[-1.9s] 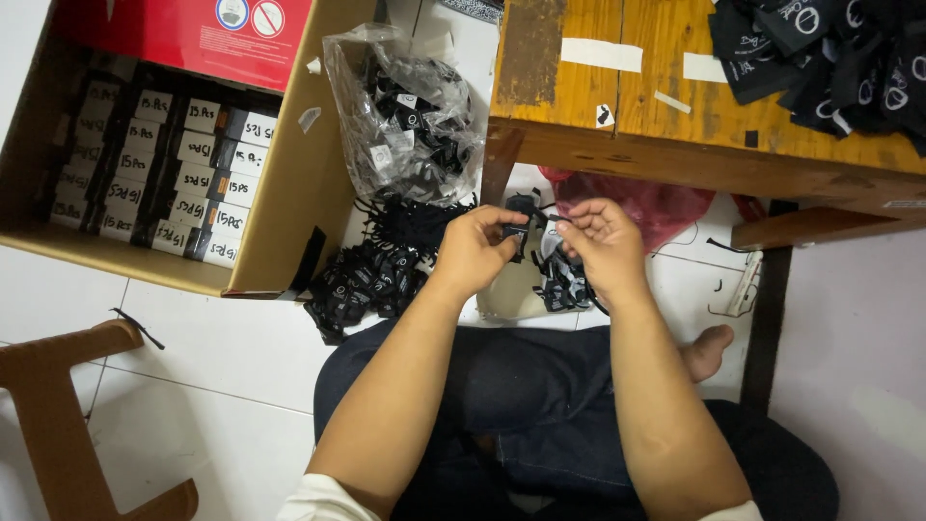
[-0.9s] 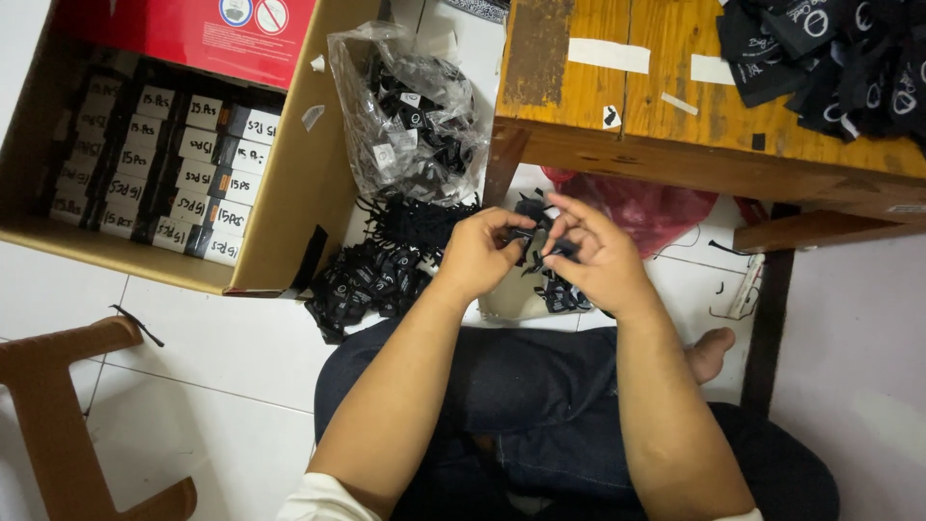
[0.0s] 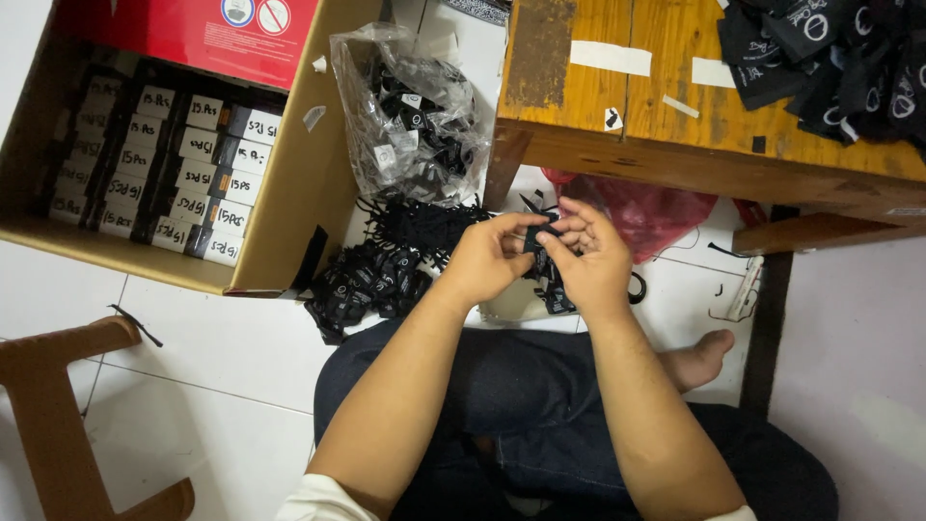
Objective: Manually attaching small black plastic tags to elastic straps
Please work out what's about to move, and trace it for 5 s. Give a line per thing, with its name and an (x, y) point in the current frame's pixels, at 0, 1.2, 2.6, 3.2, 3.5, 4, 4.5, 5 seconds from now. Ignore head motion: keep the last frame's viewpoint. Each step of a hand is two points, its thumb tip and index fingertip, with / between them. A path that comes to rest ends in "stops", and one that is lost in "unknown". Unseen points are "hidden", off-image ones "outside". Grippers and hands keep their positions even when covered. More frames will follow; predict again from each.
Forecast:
left hand: (529, 262)/(541, 224) (527, 249)/(527, 196) (527, 236)/(536, 215) (531, 239)/(537, 220) (529, 239)/(538, 220) (526, 246)/(534, 228) stops
right hand: (539, 237)/(566, 200) (537, 232)/(533, 232) (550, 246)/(553, 223) (549, 253)/(550, 220) (555, 242)/(554, 217) (535, 261)/(541, 249) (542, 255)/(548, 240) (553, 249)/(558, 226)

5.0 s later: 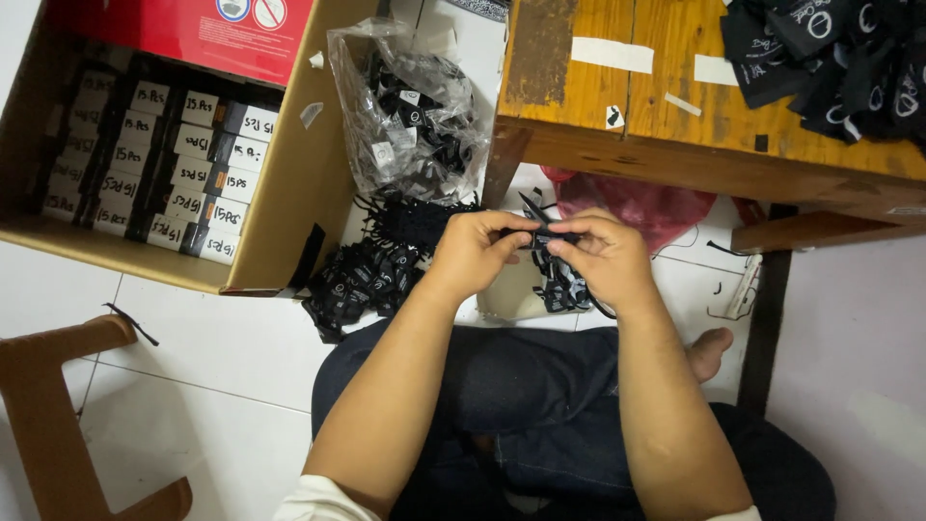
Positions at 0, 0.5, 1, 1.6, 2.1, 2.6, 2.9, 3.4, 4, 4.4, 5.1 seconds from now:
stack of black printed tags: (538, 236) (536, 235) (538, 234) (538, 235) (536, 239) (532, 241) (536, 257) (523, 259) (534, 229) stops
left hand: (526, 242)/(533, 226) (523, 236)/(530, 218) (523, 233)/(531, 217) (520, 233)/(524, 219) (526, 246)/(531, 229) (516, 248)/(519, 229) (515, 253)/(518, 239) (504, 252)/(512, 244) (536, 240)/(521, 226) (540, 243)/(528, 230) (534, 243)/(520, 229)
right hand: (551, 247)/(556, 225) (553, 243)/(555, 220) (555, 241)/(560, 218) (564, 242)/(566, 227) (554, 246)/(559, 231) (543, 256)/(541, 248) (528, 274)/(531, 259) (518, 267)/(518, 260) (526, 258)/(536, 234) (531, 261)/(539, 240) (530, 263)/(540, 245)

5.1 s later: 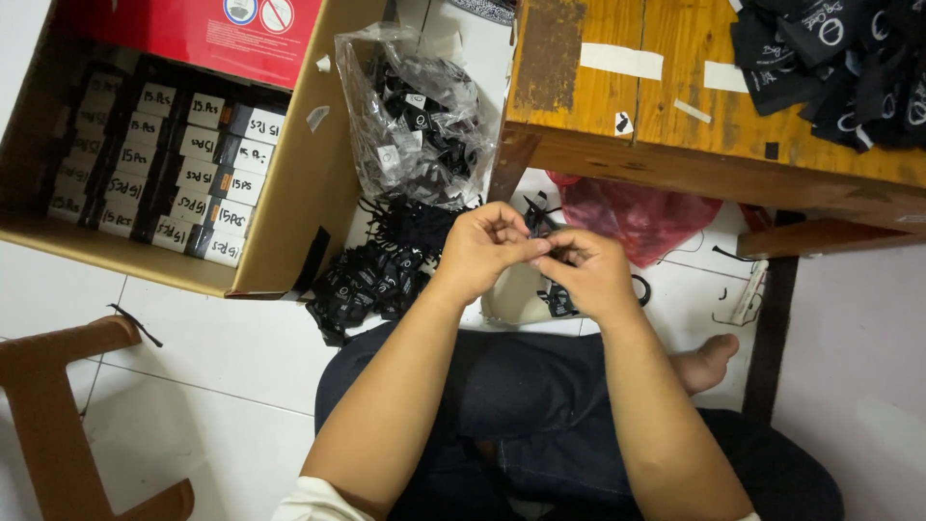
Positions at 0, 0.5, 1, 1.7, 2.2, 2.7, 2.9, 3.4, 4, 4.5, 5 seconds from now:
stack of black printed tags: (538, 233) (535, 229) (477, 208) (413, 188) (440, 187) (552, 254) (573, 271) (574, 267) (594, 260) stops
short black elastic strap: hidden hidden hidden hidden (484, 245) (602, 274) (582, 269) (560, 259) (591, 263) (600, 265) (609, 264)
left hand: (540, 246)/(525, 233) (538, 244)/(525, 230) (491, 212)/(467, 202) (404, 185)/(399, 171) (428, 183)/(426, 172) (549, 239)/(551, 234) (574, 261)/(571, 252) (571, 259)/(568, 252) (582, 268)/(583, 246) (586, 273)/(585, 250) (580, 266)/(580, 249)
right hand: (535, 266)/(545, 249) (529, 261)/(541, 240) (508, 240)/(514, 224) (421, 243)/(430, 237) (483, 257)/(484, 249) (606, 284)/(615, 263) (594, 278)/(614, 274) (578, 275)/(611, 252) (603, 262)/(605, 265) (605, 257)/(608, 258) (596, 261)/(601, 265)

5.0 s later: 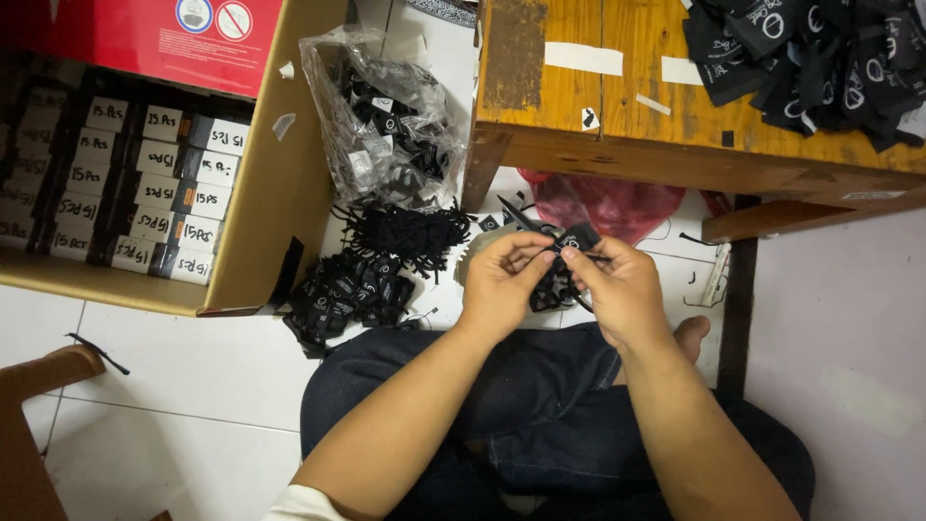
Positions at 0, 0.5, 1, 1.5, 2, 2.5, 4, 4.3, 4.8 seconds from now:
stack of black printed tags: (567, 246) (573, 249) (564, 248) (561, 249) (565, 255) (571, 258) (556, 255) (565, 279) (563, 286)
short black elastic strap: (577, 253) (580, 257) (570, 260) (561, 263) (564, 270) (568, 238) (549, 232) (572, 255) (580, 269)
left hand: (550, 257)/(549, 241) (572, 267)/(571, 258) (555, 255)/(547, 240) (546, 254)/(541, 243) (555, 259)/(550, 243) (572, 286)/(557, 246) (540, 249)/(537, 241) (556, 272)/(552, 254) (561, 291)/(564, 270)
right hand: (564, 251)/(570, 254) (573, 248)/(580, 262) (564, 248)/(566, 256) (553, 257)/(560, 257) (562, 264)/(568, 266) (575, 249)/(577, 258) (558, 281)/(565, 265) (580, 266)/(583, 255) (575, 280)/(589, 240)

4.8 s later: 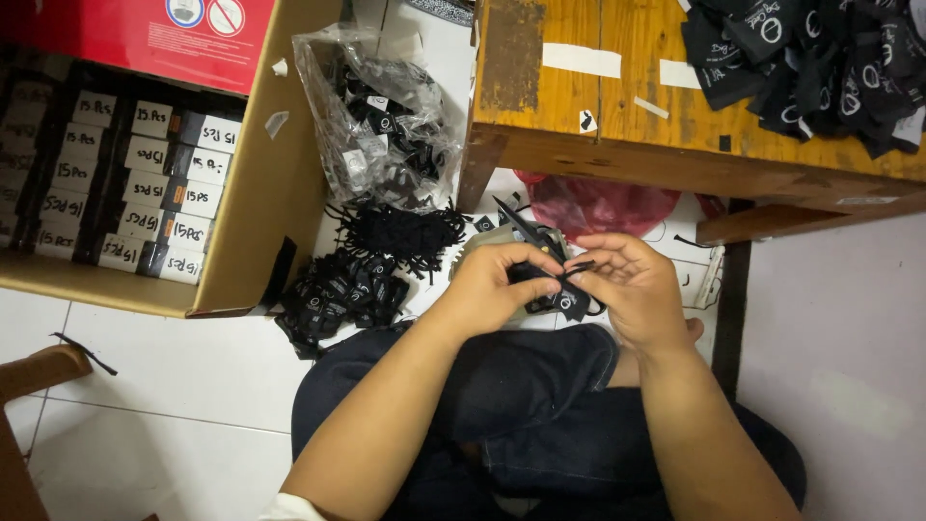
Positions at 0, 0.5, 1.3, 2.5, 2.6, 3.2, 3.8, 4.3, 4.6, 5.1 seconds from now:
stack of black printed tags: (557, 287) (551, 285) (536, 276) (547, 273) (547, 273) (544, 287) (533, 290) (533, 288) stops
short black elastic strap: (574, 269) (565, 265) (568, 285) (574, 269) (574, 269) (580, 283) (575, 288) stops
left hand: (555, 291)/(558, 270) (551, 283)/(553, 265) (548, 282)/(536, 233) (558, 277)/(551, 247) (553, 280)/(548, 250) (556, 296)/(556, 263) (544, 293)/(546, 264) (539, 295)/(546, 264) (533, 296)/(542, 267) (531, 295)/(538, 267)
right hand: (569, 281)/(583, 240) (575, 275)/(578, 274) (552, 289)/(557, 277) (565, 274)/(599, 285) (564, 274)/(596, 288) (563, 283)/(592, 288) (568, 288)/(581, 287) (567, 287)/(579, 284) (555, 289)/(577, 287) (541, 286)/(547, 278)

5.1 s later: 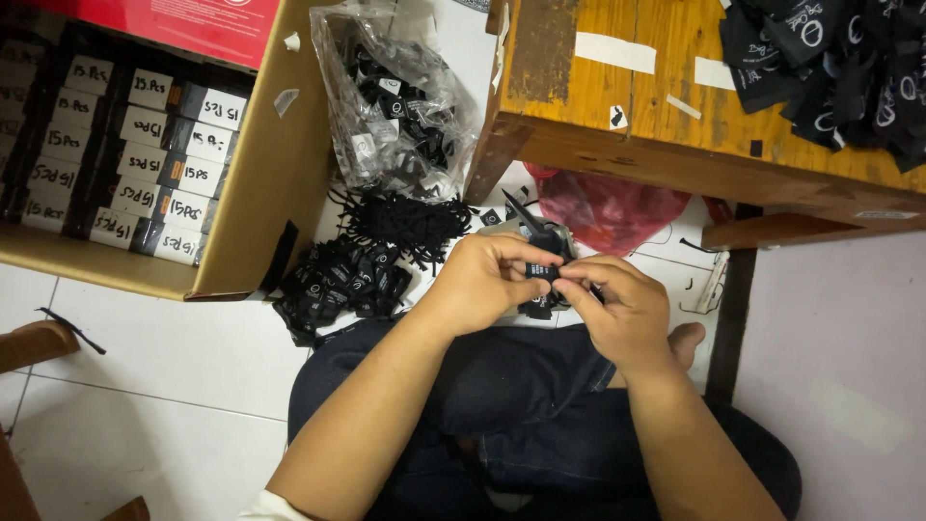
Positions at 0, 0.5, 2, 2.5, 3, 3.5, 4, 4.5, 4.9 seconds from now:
stack of black printed tags: (540, 282) (539, 281) (558, 257) (560, 250) (570, 250) (570, 253) (570, 261) (549, 271) (550, 275)
short black elastic strap: (586, 288) hidden (553, 268) (545, 259) (554, 260) (550, 263) hidden hidden hidden
left hand: (544, 291)/(553, 262) (540, 293)/(550, 260) (540, 267)/(546, 259) (533, 255)/(534, 247) (545, 255)/(544, 252) (546, 252)/(540, 247) (564, 262)/(569, 249) (574, 280)/(574, 252) (552, 293)/(562, 262)

